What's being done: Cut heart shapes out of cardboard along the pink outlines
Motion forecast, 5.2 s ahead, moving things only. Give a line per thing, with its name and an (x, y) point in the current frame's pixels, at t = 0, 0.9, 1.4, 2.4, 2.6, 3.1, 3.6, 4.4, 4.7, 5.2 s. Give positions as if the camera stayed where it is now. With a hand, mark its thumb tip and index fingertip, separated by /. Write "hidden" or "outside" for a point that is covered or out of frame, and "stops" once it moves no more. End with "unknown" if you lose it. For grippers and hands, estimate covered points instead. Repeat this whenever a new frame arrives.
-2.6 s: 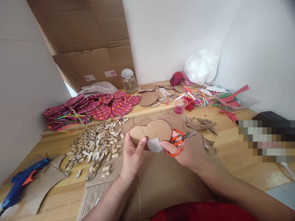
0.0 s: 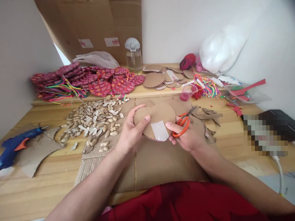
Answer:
taped cardboard heart cutout: (155, 121) (158, 119) (161, 115) (159, 119) (160, 122) (156, 128) (156, 129) (155, 132) (154, 132) (148, 128)
orange-handled scissors: (184, 120) (186, 129) (191, 117) (188, 126) (185, 133) (179, 137) (188, 135) (185, 126) (184, 126) (172, 130)
left hand: (150, 117)/(143, 106) (145, 117)/(145, 109) (150, 120)/(146, 100) (147, 116)/(147, 107) (150, 121)/(152, 110) (156, 132)/(157, 129) (155, 130)/(155, 125) (158, 130)/(156, 122) (157, 130)/(156, 124) (152, 126)/(151, 121)
right hand: (165, 124)/(170, 128) (167, 126)/(176, 129) (173, 119)/(177, 124) (167, 127)/(178, 129) (169, 129)/(174, 130) (166, 135)/(175, 137) (167, 130)/(161, 122) (166, 131)/(172, 130) (164, 131)/(171, 132) (164, 139)/(170, 137)

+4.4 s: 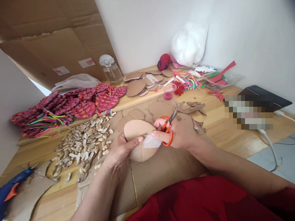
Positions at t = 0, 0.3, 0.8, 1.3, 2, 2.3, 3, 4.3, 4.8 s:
taped cardboard heart cutout: (143, 140) (142, 141) (136, 138) (134, 139) (136, 140) (136, 141) (137, 142) (138, 144) (139, 145)
orange-handled scissors: (169, 126) (168, 127) (160, 133) (158, 131) (158, 137) (159, 138) stops
left hand: (144, 138)/(143, 130) (144, 138)/(144, 131) (138, 136)/(138, 130) (136, 137)/(136, 130) (138, 137)/(138, 133) (139, 137)/(138, 132) (139, 137)/(140, 133) (142, 142)/(142, 137) (142, 144)/(144, 140)
right hand: (153, 137)/(158, 134) (150, 137)/(158, 135) (154, 144)/(161, 140) (150, 141)/(158, 136) (150, 141)/(161, 140) (149, 139)/(161, 141) (149, 141)/(161, 142) (150, 142)/(164, 141) (152, 143)/(165, 140)

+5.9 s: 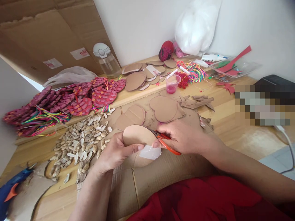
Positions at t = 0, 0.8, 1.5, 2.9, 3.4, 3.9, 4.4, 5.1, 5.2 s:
taped cardboard heart cutout: (141, 145) (140, 146) (141, 145) (137, 131) (138, 129) (129, 126) (122, 125) stops
orange-handled scissors: (164, 139) (164, 140) (164, 133) (162, 126) (164, 121) (163, 125) (157, 132) (152, 137) (152, 138)
left hand: (144, 147)/(147, 140) (144, 148)/(146, 141) (143, 146)/(146, 140) (137, 128)/(134, 121) (141, 130)/(131, 119) (134, 127)/(123, 118) (125, 125)/(116, 116) (124, 126)/(112, 118) (124, 126)/(111, 118)
right hand: (154, 144)/(169, 141) (155, 145)/(171, 140) (155, 134)/(169, 135) (148, 137)/(155, 131) (154, 126)/(159, 126) (150, 132)/(156, 131) (146, 138)/(158, 138) (147, 141)/(156, 140) (147, 142)/(155, 141)

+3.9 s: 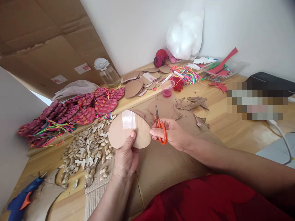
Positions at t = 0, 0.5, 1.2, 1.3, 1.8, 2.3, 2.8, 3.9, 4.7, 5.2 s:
taped cardboard heart cutout: (130, 130) (124, 130) (122, 130) (122, 130) (123, 129) (121, 133) (123, 133) (125, 134) (125, 133) (129, 134)
orange-handled scissors: (159, 126) (155, 134) (152, 138) (152, 140) (151, 136) (154, 136) (153, 139) (155, 140) (155, 140) (156, 138)
left hand: (134, 131)/(124, 123) (126, 129)/(117, 122) (125, 130)/(114, 124) (125, 131)/(113, 124) (127, 128)/(111, 122) (125, 133)/(111, 126) (128, 134)/(113, 127) (129, 134)/(116, 127) (130, 134)/(117, 127) (133, 135)/(119, 127)
right hand: (148, 134)/(154, 133) (145, 140)/(157, 139) (147, 143)/(155, 142) (147, 143)/(154, 142) (147, 139)/(154, 140) (146, 138)/(158, 142) (146, 142)/(160, 145) (146, 143)/(163, 144) (146, 144)/(162, 145) (148, 141)/(161, 143)

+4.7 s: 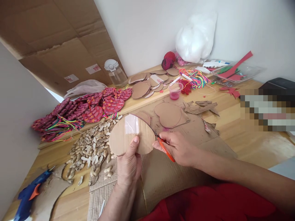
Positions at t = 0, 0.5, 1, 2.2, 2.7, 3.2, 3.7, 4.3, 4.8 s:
taped cardboard heart cutout: (132, 134) (135, 135) (134, 135) (134, 136) (136, 137) (138, 137) (137, 137) (138, 137) (140, 138)
orange-handled scissors: (161, 144) (163, 141) (163, 143) (162, 143) (163, 143) (164, 141) (163, 139) stops
left hand: (136, 135)/(124, 128) (139, 137)/(125, 128) (138, 137)/(125, 129) (138, 136)/(127, 129) (141, 137)/(127, 127) (143, 137)/(130, 127) (142, 137)/(131, 127) (143, 138)/(131, 127) (145, 140)/(133, 127)

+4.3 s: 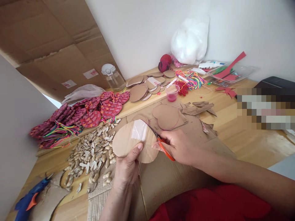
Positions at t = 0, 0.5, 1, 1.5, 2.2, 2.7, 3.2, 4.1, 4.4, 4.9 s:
taped cardboard heart cutout: (136, 141) (138, 142) (139, 143) (140, 144) stops
orange-handled scissors: (161, 141) (163, 141) (165, 142) (165, 142) (166, 141) (166, 140) (166, 142) (168, 141) (167, 141) (168, 138)
left hand: (141, 142)/(129, 131) (143, 143)/(131, 131) (145, 146)/(133, 131) (146, 147)/(136, 132) stops
right hand: (153, 147)/(167, 148) (153, 145)/(167, 148) (154, 147)/(163, 150) (154, 146)/(167, 147) (154, 145)/(167, 146) (155, 140)/(171, 145) (156, 146)/(169, 147) (155, 144)/(171, 147) (155, 144)/(171, 146) (156, 136)/(172, 142)

